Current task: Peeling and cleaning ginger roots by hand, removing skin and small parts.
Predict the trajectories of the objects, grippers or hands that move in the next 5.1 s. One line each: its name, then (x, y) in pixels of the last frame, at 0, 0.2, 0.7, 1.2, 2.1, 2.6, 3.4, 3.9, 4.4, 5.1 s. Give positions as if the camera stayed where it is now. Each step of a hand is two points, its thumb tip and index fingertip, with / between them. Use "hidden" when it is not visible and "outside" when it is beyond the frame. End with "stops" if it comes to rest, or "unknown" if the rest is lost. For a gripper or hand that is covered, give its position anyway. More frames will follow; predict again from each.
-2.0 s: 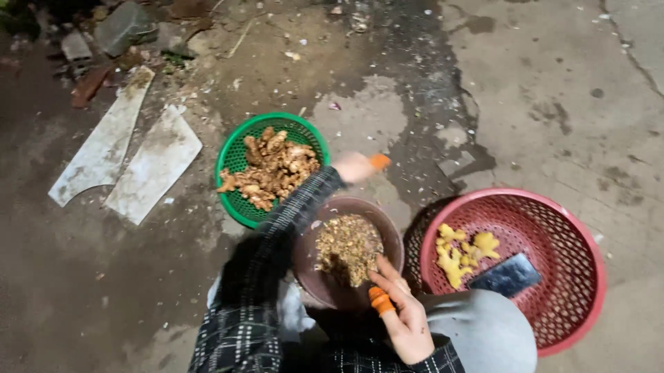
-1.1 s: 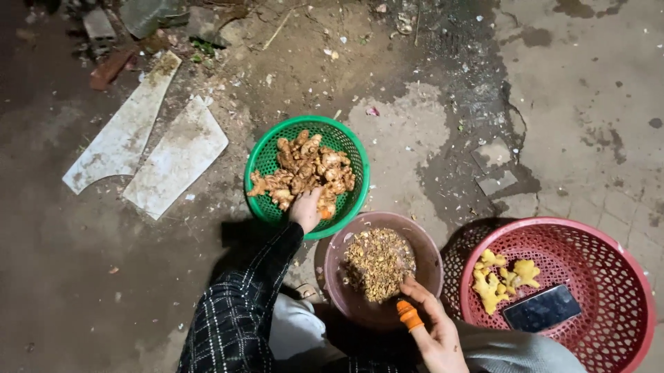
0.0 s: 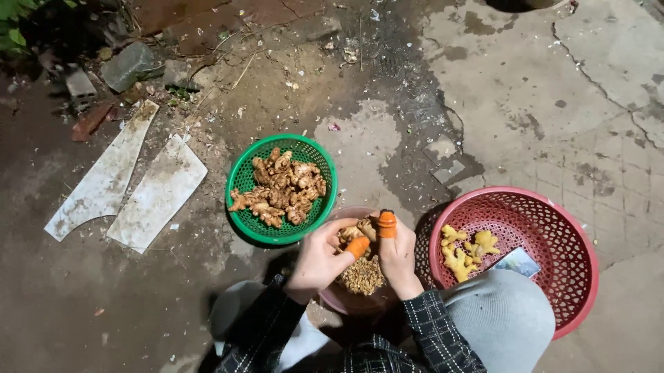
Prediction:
left hand: (365, 246)/(356, 224) (361, 247)/(358, 225) (363, 248)/(359, 226) (357, 249)/(367, 223) (359, 254)/(351, 215) (359, 249)/(352, 218) (352, 266)/(351, 219) (354, 254)/(353, 229) (346, 258)/(353, 227) (354, 252)/(352, 240)
right hand: (375, 219)/(367, 223) (377, 221)/(371, 220) (388, 216)/(371, 222) (392, 216)/(380, 229) (390, 215)/(379, 225) (384, 220)/(376, 220) (397, 214)/(384, 226) (378, 213)/(372, 229) (390, 210)/(381, 228) (390, 211)/(380, 224)

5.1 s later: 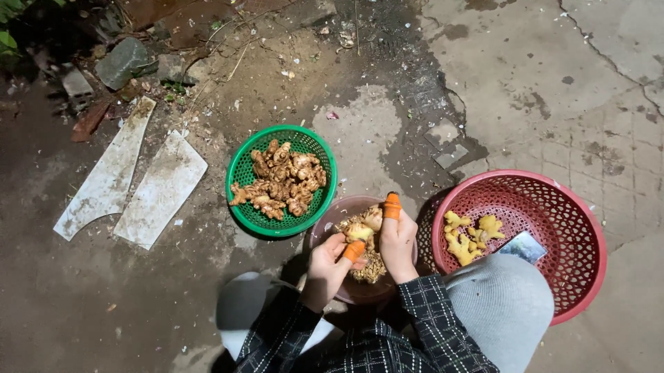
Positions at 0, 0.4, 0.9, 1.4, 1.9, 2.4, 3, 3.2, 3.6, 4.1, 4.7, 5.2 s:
left hand: (356, 250)/(354, 238) (349, 257)/(346, 229) (347, 254)/(348, 237) (345, 253)/(345, 231) (355, 248)/(345, 233) (353, 245)/(347, 234) (360, 242)/(352, 233) (355, 240)/(351, 234) (364, 244)/(350, 235) (348, 256)/(355, 235) (343, 247)/(356, 240) (354, 254)/(359, 243)
right hand: (391, 208)/(382, 221) (399, 205)/(389, 225) (396, 206)/(388, 225) (399, 204)/(388, 224) (395, 206)/(385, 224) (395, 206)/(385, 224) (404, 202)/(386, 216) (402, 204)/(384, 216) (401, 207)/(384, 217) (405, 207)/(380, 217) (396, 216)/(382, 210) (401, 209)/(383, 212)

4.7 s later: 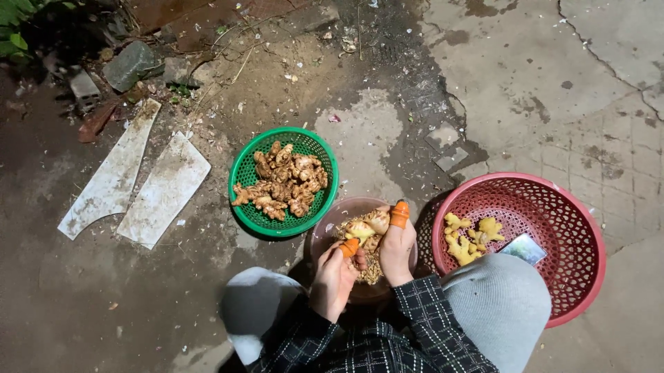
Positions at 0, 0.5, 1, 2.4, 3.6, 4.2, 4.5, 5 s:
knobby ginger root: (364, 226) (366, 225) (354, 230) (357, 233) (355, 237) stops
left hand: (342, 248)/(355, 241) (354, 255)/(359, 244) (347, 238)/(340, 230) (350, 250)/(341, 228) (342, 257)/(341, 240) (341, 254)/(343, 237) (344, 250)/(344, 238) (330, 268)/(343, 243)
right hand: (395, 218)/(381, 212) (400, 211)/(383, 214) (373, 210)/(367, 213) (385, 209)/(364, 215) (374, 218)/(371, 229) (373, 220)/(363, 222) (368, 220)/(370, 241) (375, 219)/(374, 233)

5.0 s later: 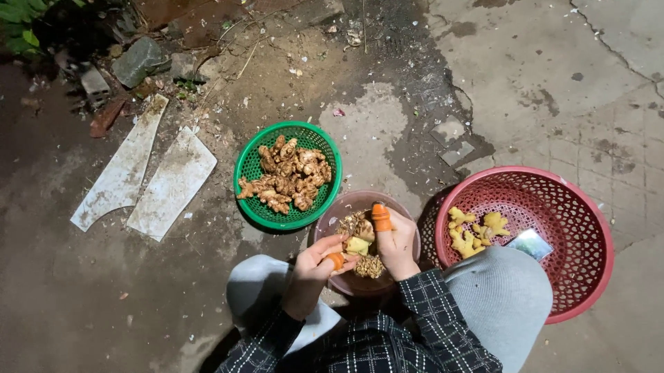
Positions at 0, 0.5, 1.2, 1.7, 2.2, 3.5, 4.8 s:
left hand: (333, 263)/(346, 239) (347, 259)/(348, 238) (341, 256)/(345, 238) (337, 261)/(347, 243) (335, 255)/(346, 239) (344, 257)/(350, 237) (340, 254)/(345, 238)
right hand: (378, 214)/(377, 228) (372, 217)/(369, 223) (392, 205)/(380, 222) (372, 215)/(357, 219) (373, 212)/(360, 209) (400, 208)/(380, 209) (382, 214)/(363, 225)

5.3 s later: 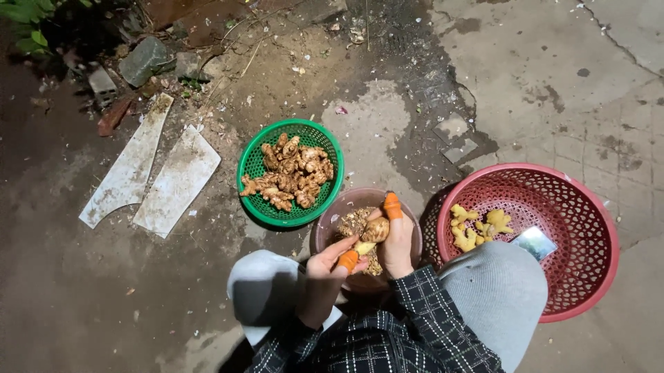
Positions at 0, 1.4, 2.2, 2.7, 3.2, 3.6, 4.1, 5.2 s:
knobby ginger root: (370, 234) (373, 242) (375, 243) (352, 246) (347, 230) (343, 238) (342, 245) (346, 252)
left hand: (349, 266)/(357, 240) (358, 271)/(361, 241) (363, 270)/(359, 235) (325, 210)/(347, 198) (326, 218)/(324, 202) (323, 213)/(340, 213) (324, 220)/(346, 229) (349, 213)/(347, 214)
right hand: (393, 201)/(372, 219) (393, 206)/(385, 237) (397, 205)/(387, 234) (362, 191)/(342, 221) (355, 242)/(352, 238) (359, 255)/(349, 243) (371, 254)/(359, 237) (379, 263)/(361, 245)

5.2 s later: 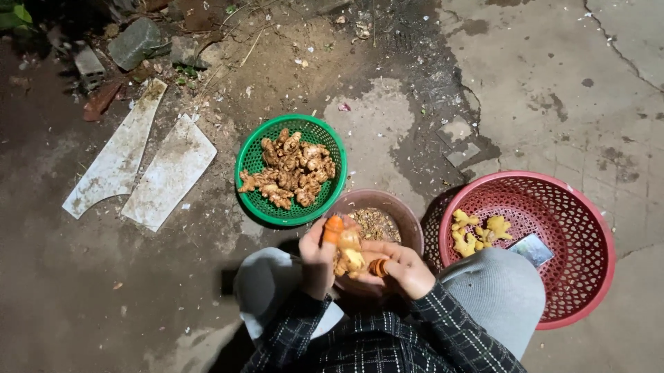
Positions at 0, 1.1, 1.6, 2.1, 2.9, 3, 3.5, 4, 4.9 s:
left hand: (353, 213)/(350, 213) (328, 201)/(345, 219) (330, 205)/(351, 225) (324, 207)/(337, 221) (328, 207)/(342, 225) (329, 208)/(341, 225) (323, 206)/(346, 225) (318, 220)/(336, 231) (318, 220)/(338, 225)
right hand: (381, 264)/(362, 245) (369, 257)/(361, 237) (364, 259)/(359, 242) (373, 253)/(359, 239) (372, 258)/(364, 235) (368, 258)/(364, 232) (368, 264)/(361, 243) stops

